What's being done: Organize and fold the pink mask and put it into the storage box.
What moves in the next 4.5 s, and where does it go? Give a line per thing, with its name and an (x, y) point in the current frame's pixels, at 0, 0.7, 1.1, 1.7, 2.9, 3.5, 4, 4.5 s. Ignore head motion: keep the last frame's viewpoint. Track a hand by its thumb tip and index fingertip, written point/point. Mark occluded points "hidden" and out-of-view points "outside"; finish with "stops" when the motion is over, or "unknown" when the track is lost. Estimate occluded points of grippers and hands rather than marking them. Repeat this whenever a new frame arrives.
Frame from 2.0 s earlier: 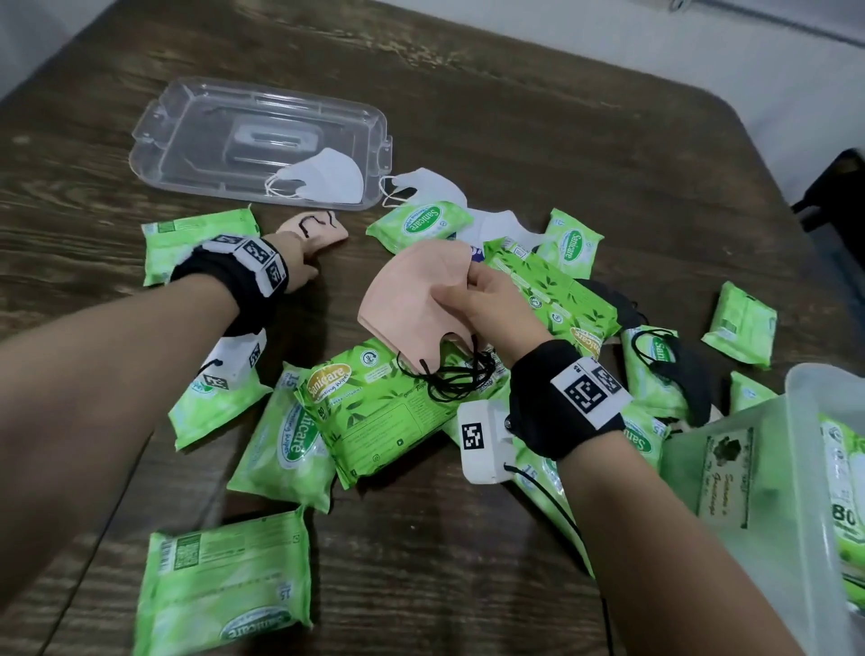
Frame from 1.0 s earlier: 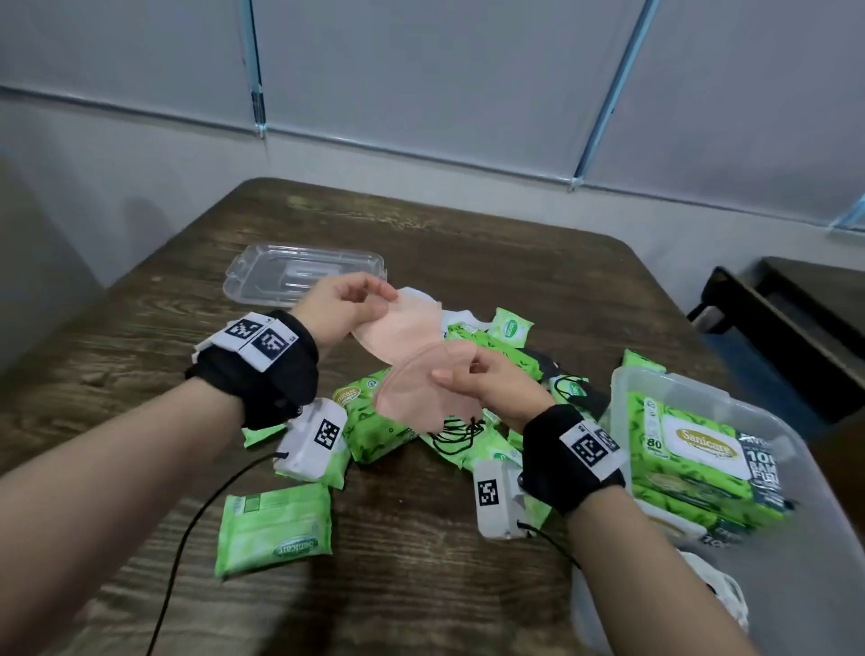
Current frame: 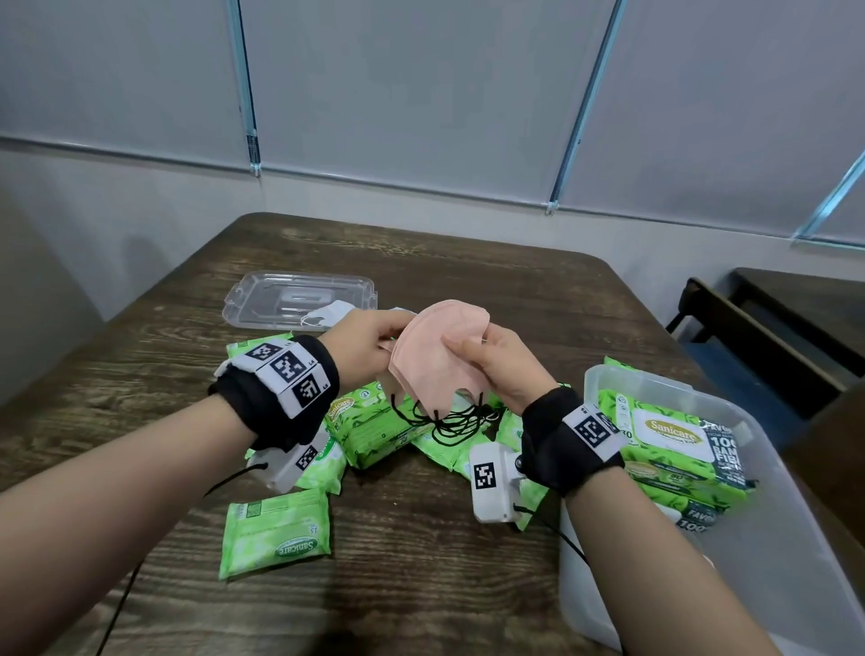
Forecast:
stack of pink masks: (438, 354) (421, 359) (422, 356) (416, 359) (381, 356) (379, 340) (387, 342) (393, 341)
white mask: (331, 314) (331, 314) (331, 314) (331, 314) (331, 314) (331, 314) (340, 329) (367, 317)
left hand: (404, 347)/(432, 333) (411, 336)/(430, 337) (417, 337)/(430, 323) (414, 311)/(437, 317) (395, 348)/(390, 335) (341, 334)/(336, 322) (345, 342)/(333, 337) (354, 317)/(354, 321)
right hand: (444, 338)/(438, 324) (425, 347)/(425, 336) (427, 342)/(424, 328) (421, 345)/(426, 334) (384, 356)/(386, 355) (387, 343)/(388, 334) (394, 344)/(395, 336) (400, 342)/(400, 340)

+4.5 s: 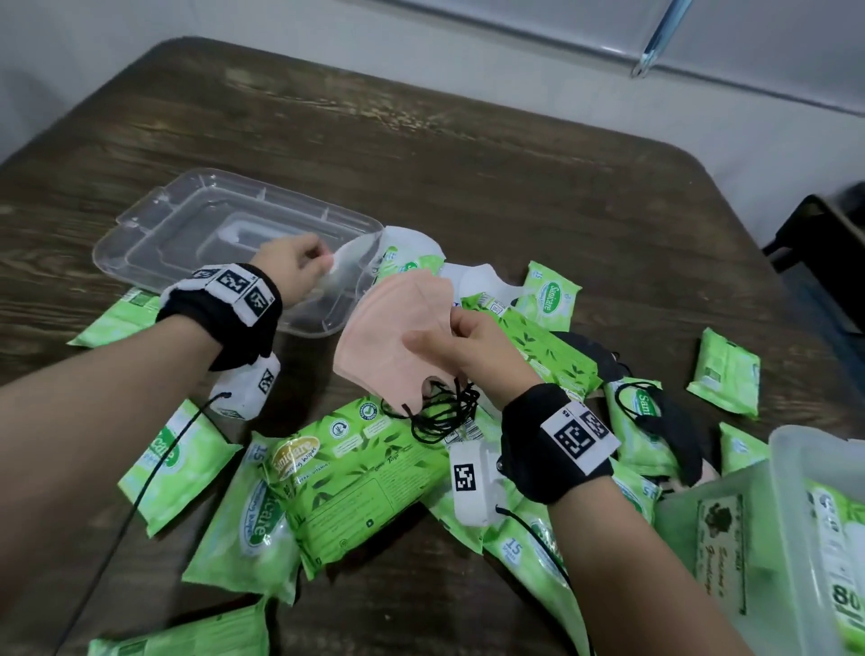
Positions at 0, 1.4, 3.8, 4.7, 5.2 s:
stack of pink masks: (393, 337) (419, 333) (398, 296) (437, 303) (399, 304)
white mask: (349, 260) (369, 305) (395, 230) (419, 223) (385, 224)
large green wipes pack: (543, 349) (543, 349) (543, 349) (543, 349) (519, 359)
left hand: (327, 258)/(327, 264) (423, 253)/(440, 298) (409, 282)/(412, 269) (453, 281)/(457, 224) (417, 282)/(421, 243)
right hand: (405, 339)/(406, 334) (437, 338)/(442, 339) (489, 301)/(499, 305) (458, 285)/(459, 282) (515, 394)/(542, 395)

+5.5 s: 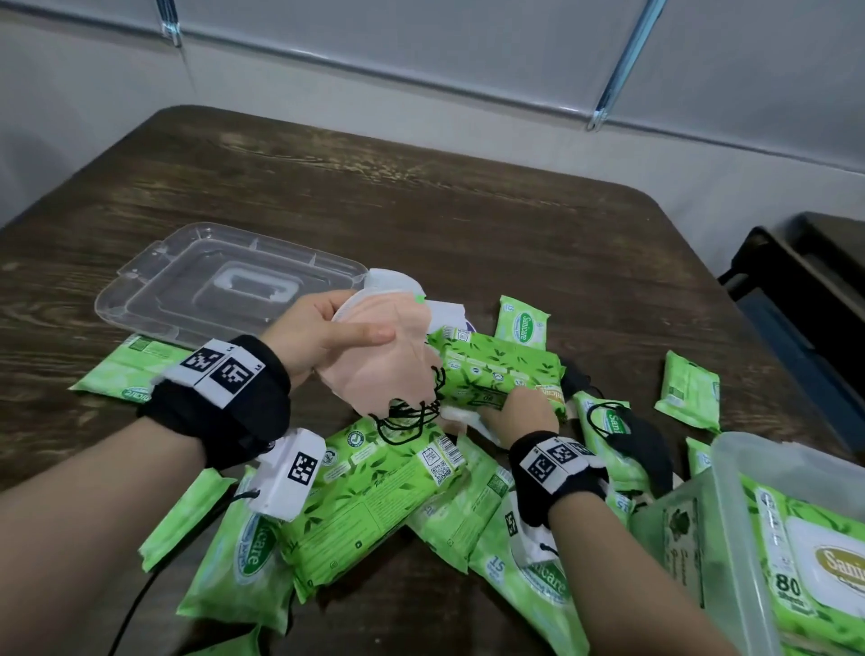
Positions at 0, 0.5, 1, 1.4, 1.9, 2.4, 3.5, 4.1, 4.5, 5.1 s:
stack of pink masks: (383, 354) (390, 365) (393, 364) (369, 364) (363, 435) (409, 543) (428, 618) (427, 627) outside (433, 616)
white mask: (466, 419) (475, 418) (465, 408) (456, 399) (477, 373) (474, 421) (495, 496) (508, 508) (519, 539) hidden
left hand: (396, 340)/(400, 306) (400, 358)/(413, 328) (404, 357)/(416, 328) (376, 357)/(395, 328) (367, 422)/(400, 360) (464, 635)/(446, 452) (480, 590)/(453, 473) (471, 595)/(452, 519) outside/(449, 535) (482, 600)/(488, 507)
right hand: (482, 407)/(509, 420) (489, 421)/(490, 431) (470, 404)/(470, 403) (470, 408)/(476, 419) (500, 377)/(532, 385) (466, 500)/(428, 468) (425, 608)/(420, 509) (466, 518)/(441, 534) (517, 592)/(488, 563) (487, 510)/(504, 541)

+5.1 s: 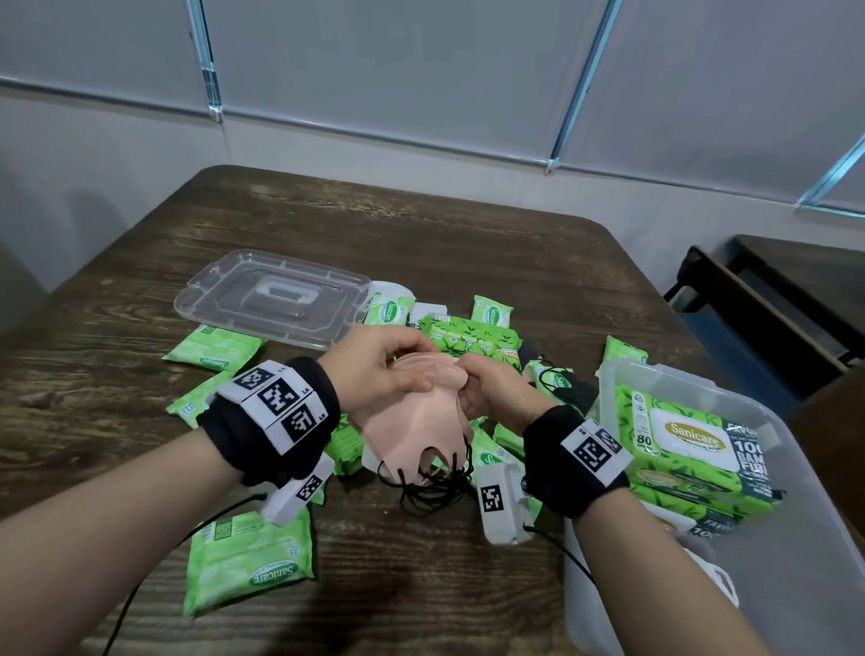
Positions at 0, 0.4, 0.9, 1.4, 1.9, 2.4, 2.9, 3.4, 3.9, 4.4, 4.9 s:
stack of pink masks: (416, 417) (407, 397) (407, 353) (444, 337) (446, 352) (439, 356) (424, 368) (411, 362) (414, 343) stops
white mask: hidden hidden hidden hidden (452, 310) (435, 305) (435, 308) (441, 305) (453, 290) (454, 296) (453, 315)
left hand: (438, 388)/(443, 358) (433, 353)/(425, 342) (413, 343)/(406, 294) (396, 350)/(388, 345) (419, 326)/(408, 319) (404, 335)/(411, 320) (436, 345)/(425, 338) (406, 361)/(403, 320) (417, 330)/(423, 283) (415, 326)/(416, 301) (411, 312)/(425, 288)
right hand: (446, 373)/(454, 384) (425, 336)/(407, 366) (406, 343)/(400, 352) (443, 351)/(428, 337) (441, 361)/(429, 341) (442, 371)/(432, 341) (437, 379)/(423, 355) (429, 329)/(427, 355) (441, 310)/(446, 356) (441, 310)/(440, 354) (450, 326)/(459, 301)

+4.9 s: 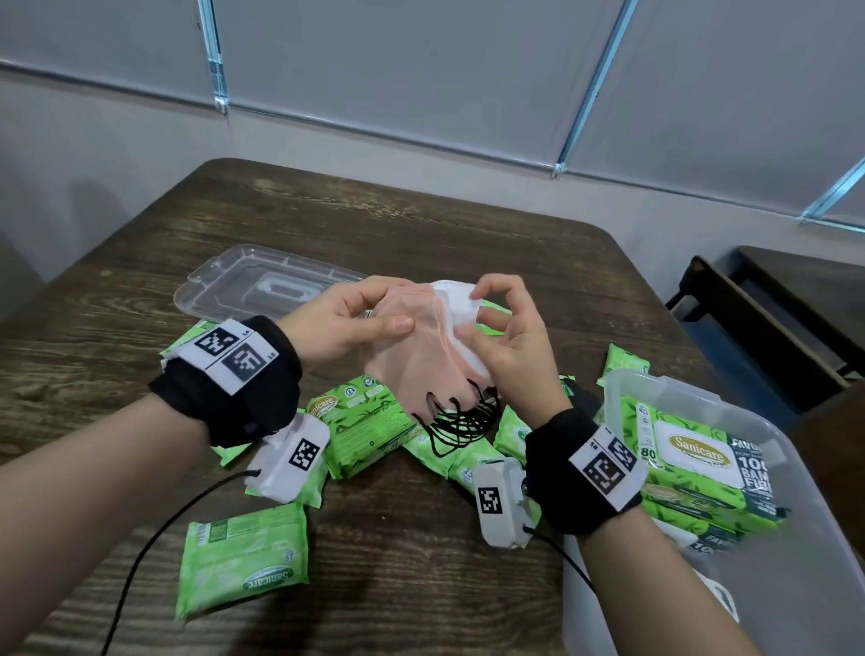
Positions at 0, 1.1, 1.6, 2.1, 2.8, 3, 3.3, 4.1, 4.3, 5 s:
stack of pink masks: (418, 354) (413, 355) (412, 350) (421, 348) (408, 323) (408, 320) (407, 315) (401, 318) (409, 352) (443, 360)
left hand: (420, 319)/(434, 293) (419, 328)/(431, 286) (429, 315)/(431, 294) (439, 305)/(450, 289) (408, 295)/(410, 294) (410, 292)/(413, 288) (404, 287)/(403, 283) (404, 290)/(391, 291) (432, 334)/(432, 325) (431, 398)/(441, 303)
right hand: (457, 332)/(469, 308) (451, 315)/(442, 325) (455, 335)/(445, 313) (421, 342)/(412, 345) (439, 358)/(444, 315) (434, 347)/(442, 317) (454, 363)/(462, 353) (450, 368)/(460, 348) (453, 344)/(454, 315) (434, 337)/(430, 328)

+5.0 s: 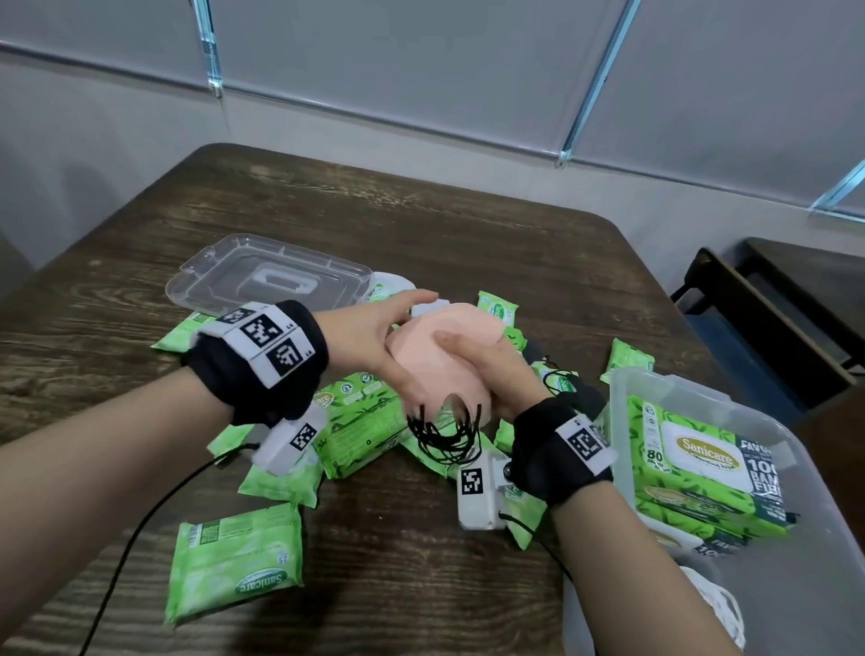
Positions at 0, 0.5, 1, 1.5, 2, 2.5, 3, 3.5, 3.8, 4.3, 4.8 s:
stack of pink masks: (443, 358) (432, 353) (357, 310) (339, 303) (340, 299) (346, 296) (391, 348) (366, 397) (370, 435) (408, 415) (390, 399)
white mask: (392, 283) (392, 283) (392, 283) (385, 274) (382, 290) (414, 278) (460, 316) (444, 361) (446, 401) (456, 378) hidden
small green wipes pack: hidden (391, 297) (391, 297) (391, 297) (382, 319) (385, 374) hidden hidden hidden hidden hidden
left hand: (430, 400)/(442, 299) (401, 389)/(429, 334) (366, 302)/(369, 288) (353, 297)/(352, 291) (355, 287)/(349, 282) (365, 283)/(364, 267) (401, 333)/(417, 313) (396, 403)/(403, 373) (389, 435)/(409, 398) (419, 424)/(438, 381) (416, 385)/(422, 372)
right hand: (434, 334)/(429, 325) (418, 360)/(416, 336) (393, 313)/(398, 309) (391, 300)/(389, 285) (398, 286)/(397, 286) (435, 284)/(432, 280) (445, 348)/(462, 352) (452, 370)/(496, 316) (438, 383)/(438, 377) (450, 381)/(445, 390) (430, 375)/(415, 368)

